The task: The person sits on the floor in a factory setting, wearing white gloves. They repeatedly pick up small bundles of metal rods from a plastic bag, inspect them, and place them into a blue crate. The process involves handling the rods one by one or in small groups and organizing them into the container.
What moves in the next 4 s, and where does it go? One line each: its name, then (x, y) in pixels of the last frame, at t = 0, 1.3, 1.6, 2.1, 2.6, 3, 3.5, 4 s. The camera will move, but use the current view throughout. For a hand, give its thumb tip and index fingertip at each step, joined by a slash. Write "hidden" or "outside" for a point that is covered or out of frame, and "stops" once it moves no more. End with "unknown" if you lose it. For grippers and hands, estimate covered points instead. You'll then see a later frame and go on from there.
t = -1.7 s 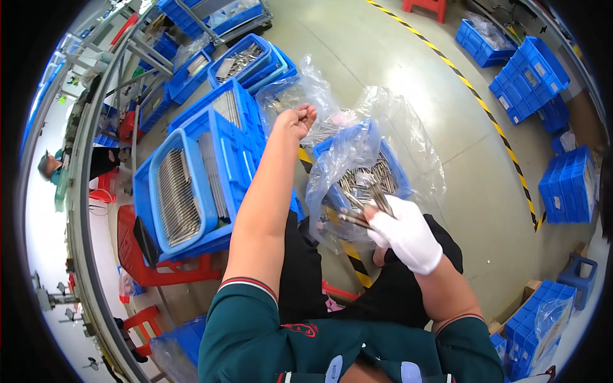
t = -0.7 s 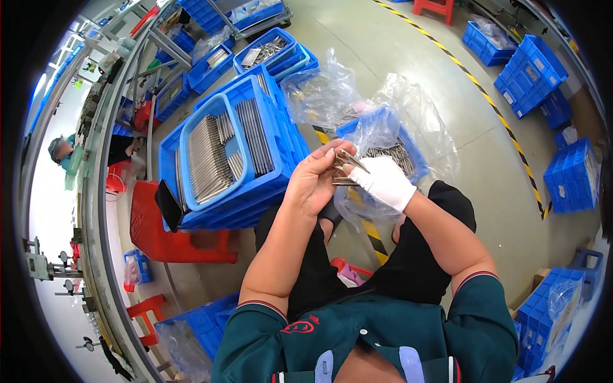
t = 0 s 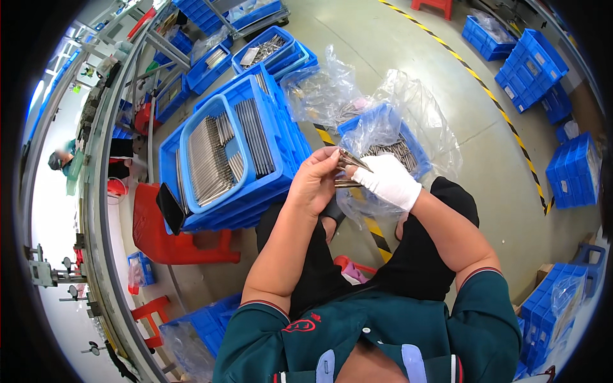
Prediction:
bundle of short metal rods: (351, 170) (353, 180) (349, 174) (370, 171) (374, 167) (362, 166) (353, 176) (358, 142)
left hand: (336, 152)/(342, 152) (330, 151)/(331, 150) (333, 139)/(344, 145) (338, 141)/(349, 146) (367, 144)/(380, 142) (352, 133)/(346, 136) (349, 140)/(344, 140) (320, 133)/(328, 140)
right hand: (349, 171)/(359, 179) (347, 180)/(362, 189) (344, 189)/(349, 188) (361, 149)/(364, 157) (377, 121)/(374, 132) (363, 151)/(360, 165) (350, 172)/(348, 181) (360, 149)/(359, 160)

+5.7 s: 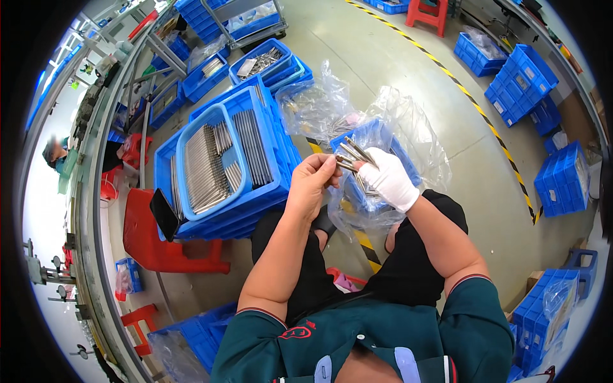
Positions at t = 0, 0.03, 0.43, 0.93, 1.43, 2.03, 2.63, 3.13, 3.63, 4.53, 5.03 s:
bundle of short metal rods: (356, 158) (357, 158) (352, 159) (351, 166) (347, 169) (352, 169) (345, 180) (342, 185) (345, 188) (349, 187) (279, 176)
left hand: (332, 158)/(338, 160) (333, 159)/(338, 160) (324, 154)/(328, 158) (335, 161)/(335, 166) (326, 155)/(330, 163) (323, 156)/(325, 161) (332, 164)/(331, 166) (325, 159)/(327, 163) (330, 167)/(329, 169) (328, 158)/(330, 160) (343, 167)/(345, 161)
right hand: (357, 165)/(361, 165) (358, 165)/(362, 165) (355, 168)/(361, 168) (353, 172)/(361, 173) (352, 175)/(357, 184) (355, 173)/(358, 183) (346, 180)/(355, 192) (344, 185)/(352, 197) (345, 189)/(353, 199) (352, 183)/(360, 192) (291, 183)/(289, 180)

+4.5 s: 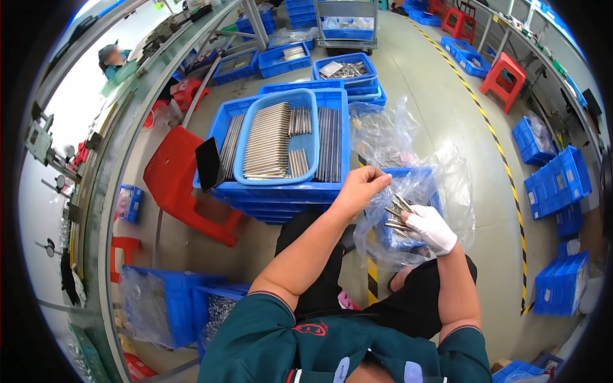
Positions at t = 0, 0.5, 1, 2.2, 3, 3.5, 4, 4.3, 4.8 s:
bundle of short metal rods: (400, 215) (355, 181) (300, 159) (302, 167) stops
left hand: (394, 183)/(392, 186) (400, 197)/(404, 192) (410, 200)/(404, 203) (407, 195)/(403, 199) (407, 193)/(401, 198) (406, 194)/(405, 193) (406, 193)/(407, 189) (408, 194)/(406, 194) (410, 195)/(407, 197)
right hand: (405, 213)/(407, 223) (367, 190)/(363, 188) (315, 154)/(311, 153) (312, 153)/(301, 159) (313, 144)/(302, 145) (309, 143)/(305, 145) (299, 159)/(302, 146) (302, 158)/(304, 145) (317, 147)/(303, 154)

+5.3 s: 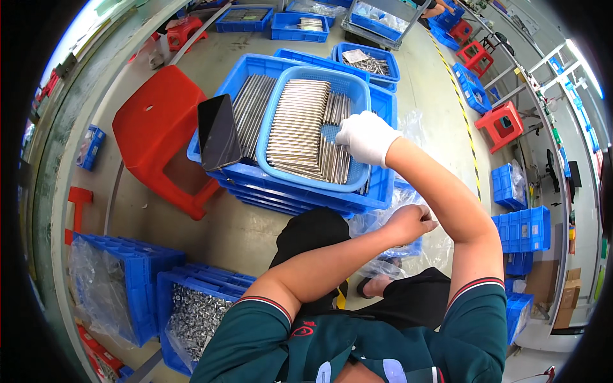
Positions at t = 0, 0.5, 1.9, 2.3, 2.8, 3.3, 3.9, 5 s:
right hand: (355, 143)/(347, 144) (358, 141)/(353, 139) (379, 241)/(378, 240) (373, 239)/(372, 239) (376, 241)/(374, 242) (376, 225)/(376, 219) (380, 241)/(377, 227) (386, 233)/(386, 232)

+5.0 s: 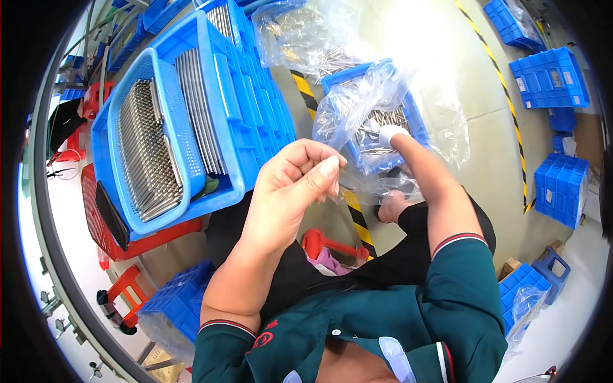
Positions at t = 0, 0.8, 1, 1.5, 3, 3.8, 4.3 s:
bundle of short metal rods: (385, 140) (392, 145) (379, 144) (378, 145) (375, 142) (367, 150) (366, 172)
left hand: (332, 160)/(339, 163) (330, 135)/(349, 142) (332, 139)/(346, 148) (347, 144)/(346, 145) (325, 135)/(328, 133) (326, 137)/(328, 136) (330, 144)/(333, 151)
right hand: (378, 136)/(380, 133) (392, 165)/(395, 165) (382, 162)/(385, 158) (381, 163)/(385, 156) (379, 160)/(380, 152) (372, 170)/(375, 165) (369, 186)/(373, 200)

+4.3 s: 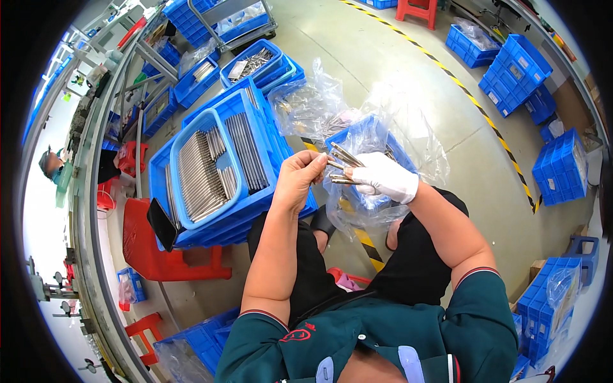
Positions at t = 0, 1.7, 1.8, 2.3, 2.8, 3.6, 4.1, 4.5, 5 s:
bundle of short metal rods: (345, 165) (343, 176) (343, 175) (341, 189) (337, 181) (352, 161) (345, 168) (342, 192) (328, 169)
left hand: (324, 156)/(327, 162) (325, 162)/(325, 163) (320, 157)/(321, 160) (326, 167)/(326, 167) (317, 148)/(326, 153) (339, 147)/(352, 138) (332, 149)/(343, 152) (334, 152)/(331, 155) (308, 141)/(308, 144)
right hand: (348, 172)/(354, 183) (343, 178)/(350, 191) (344, 179)/(349, 192) (341, 191)/(351, 202) (341, 187)/(351, 196) (348, 134)/(347, 140) (344, 139)/(338, 149) (338, 181)/(340, 201) (336, 177)/(337, 189)

